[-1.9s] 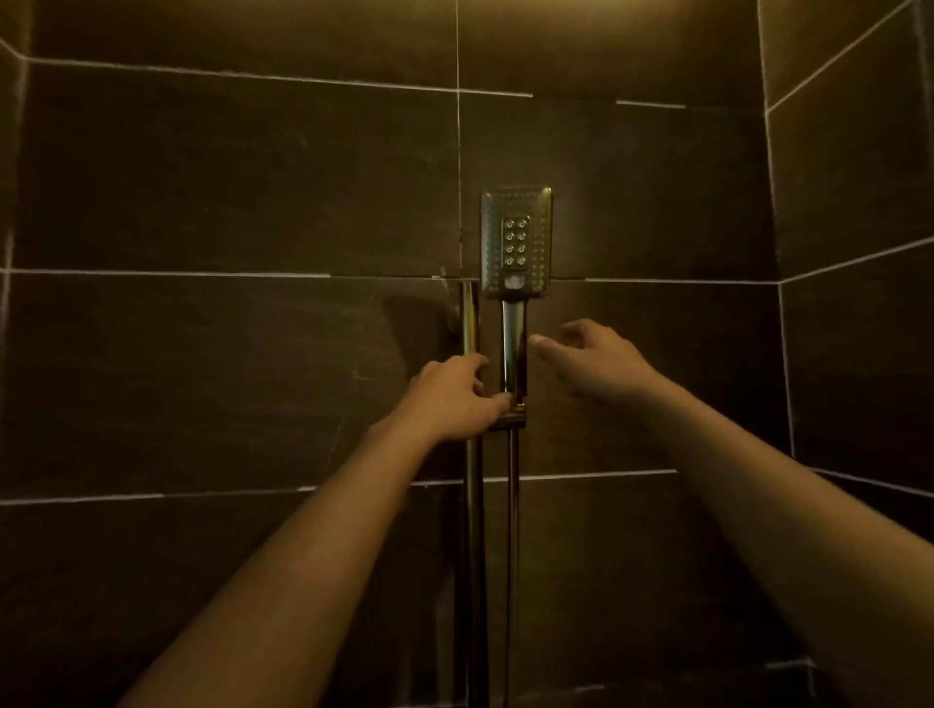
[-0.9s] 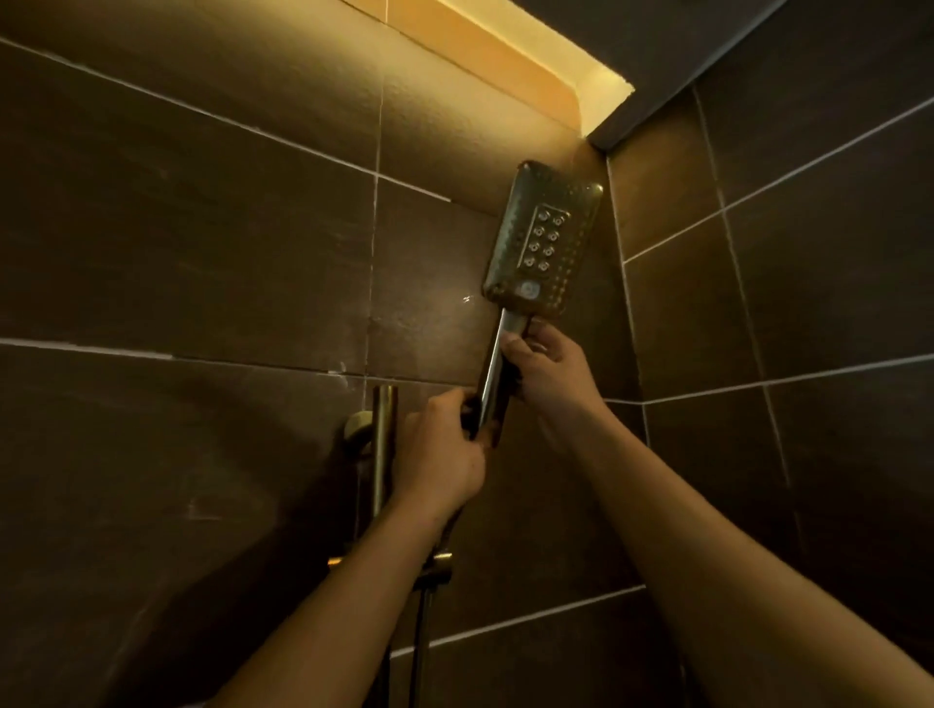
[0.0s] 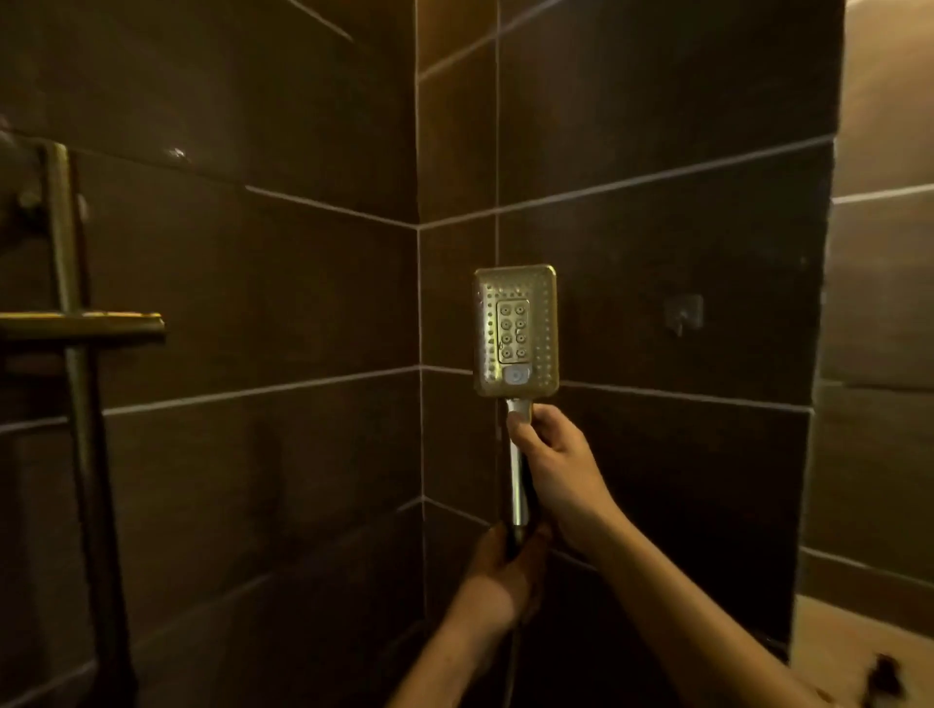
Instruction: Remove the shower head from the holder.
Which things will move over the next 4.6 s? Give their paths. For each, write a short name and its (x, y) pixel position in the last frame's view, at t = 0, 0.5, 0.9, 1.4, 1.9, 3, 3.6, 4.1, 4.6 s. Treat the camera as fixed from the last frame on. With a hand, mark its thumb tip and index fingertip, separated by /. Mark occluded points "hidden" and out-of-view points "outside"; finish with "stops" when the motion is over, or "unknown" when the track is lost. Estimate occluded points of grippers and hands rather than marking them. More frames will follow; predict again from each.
rectangular metal shower head: (515, 371) (706, 656) (788, 700) (617, 687) (538, 671) (559, 673) (526, 677) (511, 688) (529, 680)
flexible metal shower hose: (512, 664) outside outside hidden hidden hidden hidden outside outside
left hand: (549, 531)/(544, 540) outside outside outside outside outside outside outside outside
right hand: (512, 417)/(501, 418) (648, 691)/outside outside outside outside/(549, 691) outside outside outside outside

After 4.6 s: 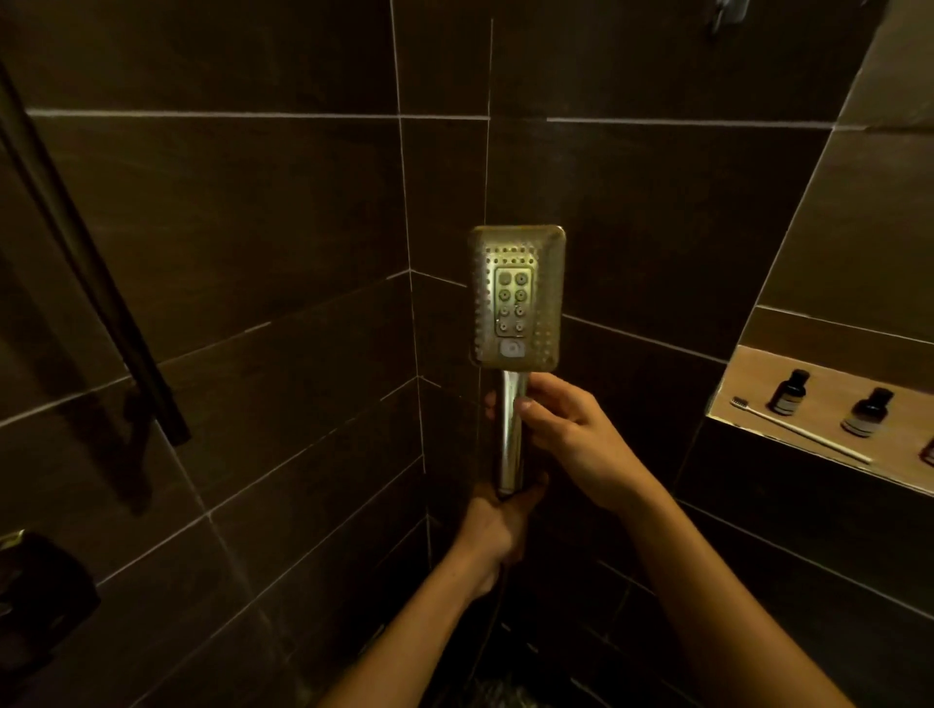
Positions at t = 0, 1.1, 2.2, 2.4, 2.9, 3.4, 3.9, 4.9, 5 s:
rectangular metal shower head: (512, 343) (519, 334) (504, 336) (519, 334) (522, 338) (487, 334) (480, 337) (509, 340) (515, 340)
flexible metal shower hose: (498, 613) (476, 630) (490, 628) (494, 629) (486, 634) stops
left hand: (548, 479)/(534, 483) (531, 479)/(513, 482) (549, 476)/(534, 484) (536, 489)/(541, 489) (531, 485)/(527, 487) (542, 484)/(545, 490) (529, 485)/(516, 484) (534, 496)/(521, 488) (530, 497)/(518, 491)
right hand: (520, 399)/(499, 379) (512, 385)/(497, 369) (520, 393)/(493, 381) (520, 395)/(494, 379) (485, 407)/(500, 372) (515, 387)/(480, 394) (486, 398)/(485, 378) stops

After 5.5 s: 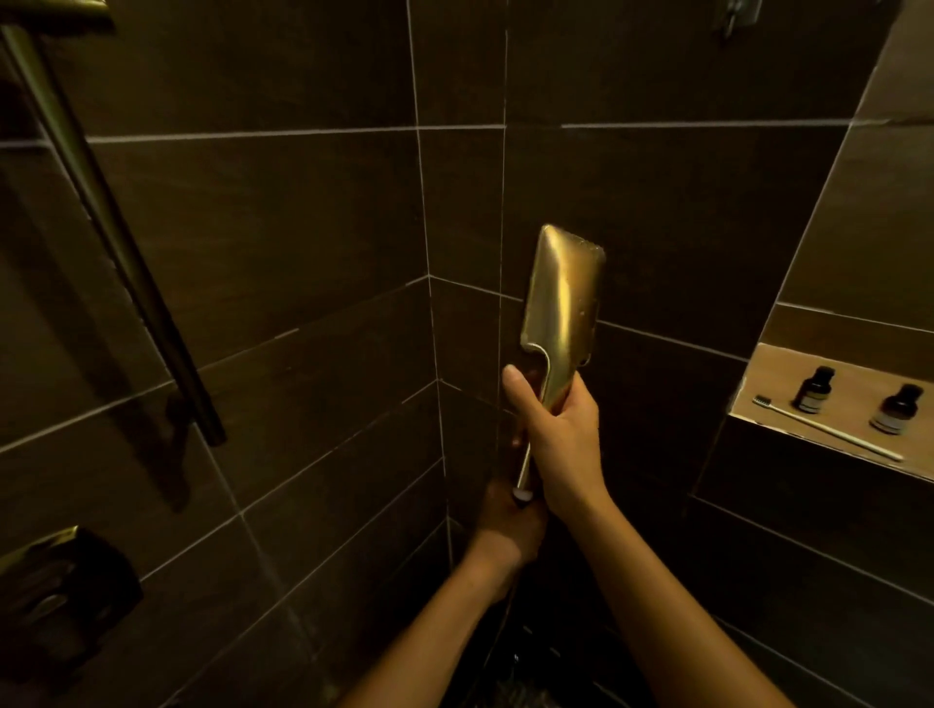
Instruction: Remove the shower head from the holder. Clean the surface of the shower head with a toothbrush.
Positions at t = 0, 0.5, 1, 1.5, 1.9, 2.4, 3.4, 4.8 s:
rectangular metal shower head: (559, 336) (537, 323) (503, 334) (474, 367) (437, 314) (373, 206) (355, 188) (699, 284)
flexible metal shower hose: (504, 625) (483, 612) (428, 558) (382, 513) (350, 483) (272, 310) (171, 245) hidden
left hand: (553, 490)/(540, 495) (542, 468)/(544, 471) (481, 478)/(472, 462) (408, 479)/(428, 450) (358, 351)/(358, 343) (259, 134)/(243, 113) outside (689, 408)/(693, 377)
right hand: (512, 371)/(519, 370) (515, 348)/(506, 368) (494, 353)/(494, 373) (472, 391)/(470, 395) (431, 333)/(427, 337) (359, 227)/(345, 248) (318, 191)/(334, 246) (705, 309)/(654, 340)

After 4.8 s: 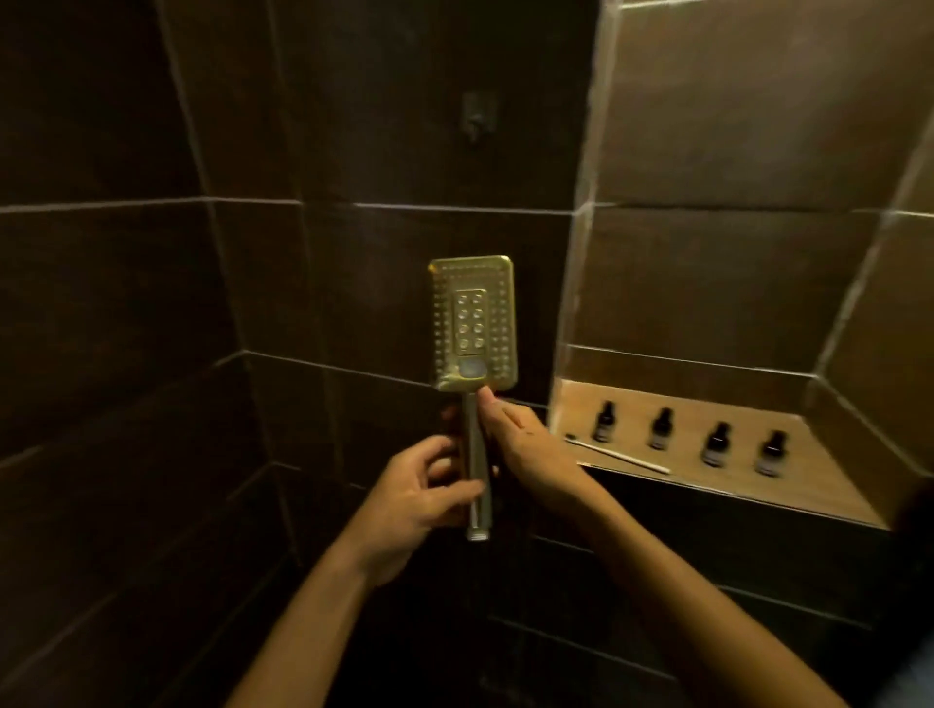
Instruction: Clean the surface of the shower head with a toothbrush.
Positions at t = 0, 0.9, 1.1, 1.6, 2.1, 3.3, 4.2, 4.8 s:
rectangular metal shower head: (474, 365) (525, 452) (513, 473) (429, 537) (363, 582) (332, 609) (334, 609) (324, 606)
white toothbrush: (617, 455) (616, 458) (629, 442) (492, 514) (425, 531) (412, 525) (404, 518) (385, 575)
left hand: (479, 488)/(483, 453) (566, 521)/(548, 492) (535, 531)/(528, 523) (432, 569)/(439, 597) (350, 620)/(353, 651) (324, 653)/(330, 676) (322, 655)/(331, 684) (312, 654)/(322, 693)
right hand: (479, 389)/(446, 421) (640, 474)/(631, 452) (644, 460)/(640, 458) (503, 534)/(493, 534) (421, 545)/(411, 554) (405, 544)/(410, 556) (394, 535)/(404, 544) (376, 588)/(387, 599)

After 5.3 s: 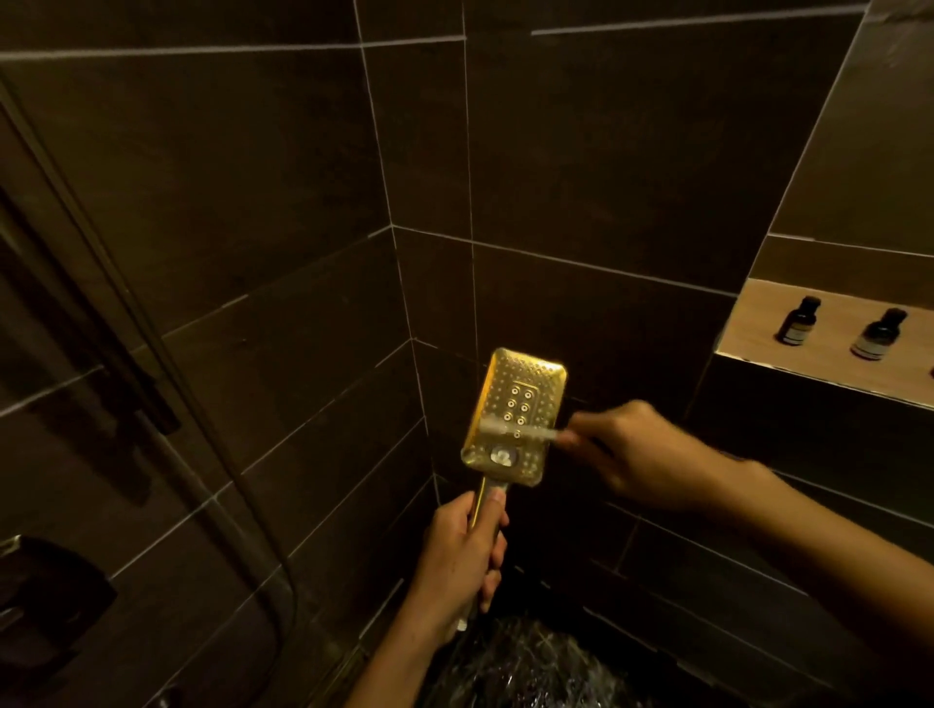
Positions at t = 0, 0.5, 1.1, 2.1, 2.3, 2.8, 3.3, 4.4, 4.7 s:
rectangular metal shower head: (504, 454) (502, 449) (514, 456) (514, 456) (510, 454) (511, 460) (506, 463) (487, 448) (482, 440)
white toothbrush: (552, 435) (566, 389) (553, 434) (548, 434) (571, 379) (587, 374) (586, 414) (590, 451) (595, 423)
right hand: (562, 435)/(566, 452) (576, 400)/(581, 416) (559, 436)/(567, 452) (556, 433)/(554, 443) (585, 391)/(586, 405) (601, 384)/(599, 404) (605, 421)/(606, 441) (609, 453)/(605, 465) (615, 434)/(605, 446)

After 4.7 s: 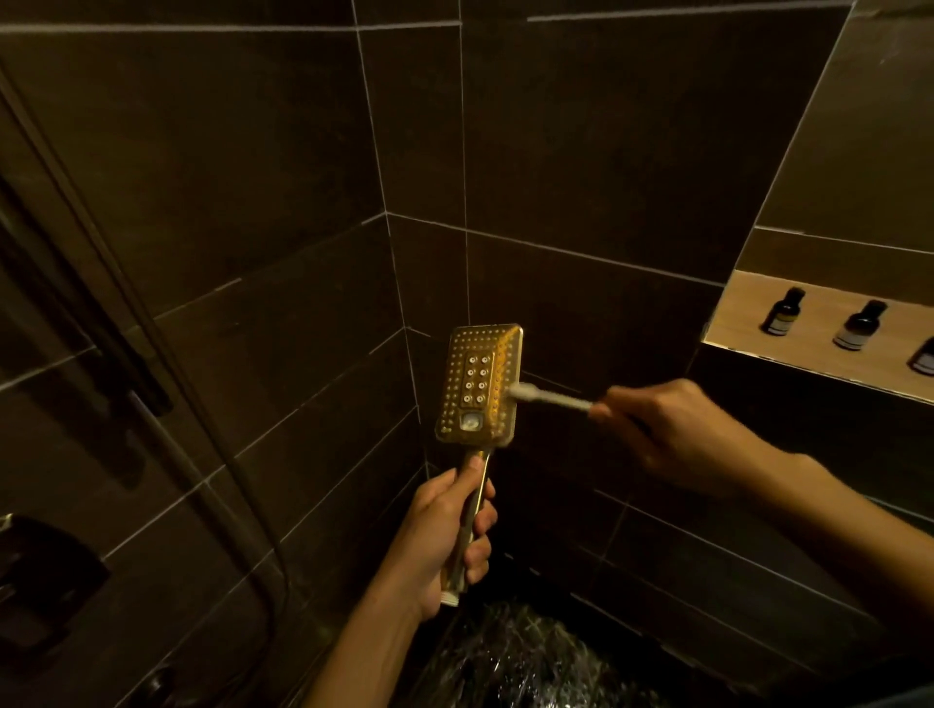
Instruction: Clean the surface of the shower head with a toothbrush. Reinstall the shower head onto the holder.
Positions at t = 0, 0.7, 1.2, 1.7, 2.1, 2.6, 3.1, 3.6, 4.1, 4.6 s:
rectangular metal shower head: (473, 420) (484, 415) (499, 422) (525, 426) (547, 421) (606, 406) (666, 394) (644, 385) (569, 275) (343, 134)
white toothbrush: (582, 404) (571, 433) (567, 415) (590, 352) (599, 444) (750, 339) (782, 342) (787, 342) (864, 303) hidden
left hand: (484, 460)/(494, 495) (490, 454)/(501, 487) (503, 460)/(510, 496) (524, 464)/(529, 498) (549, 458)/(553, 489) (617, 434)/(622, 467) (681, 422)/(683, 455) (660, 420)/(669, 444) (576, 334)/(604, 350) (331, 206)/(359, 259)
right hand: (601, 414)/(592, 427) (590, 433)/(591, 450) (585, 417)/(585, 435) (609, 366)/(603, 380) (608, 451)/(600, 458) (765, 355)/(765, 342) (795, 352)/(783, 342) (781, 351)/(780, 329) (581, 319)/(565, 339) (333, 188)/(316, 205)

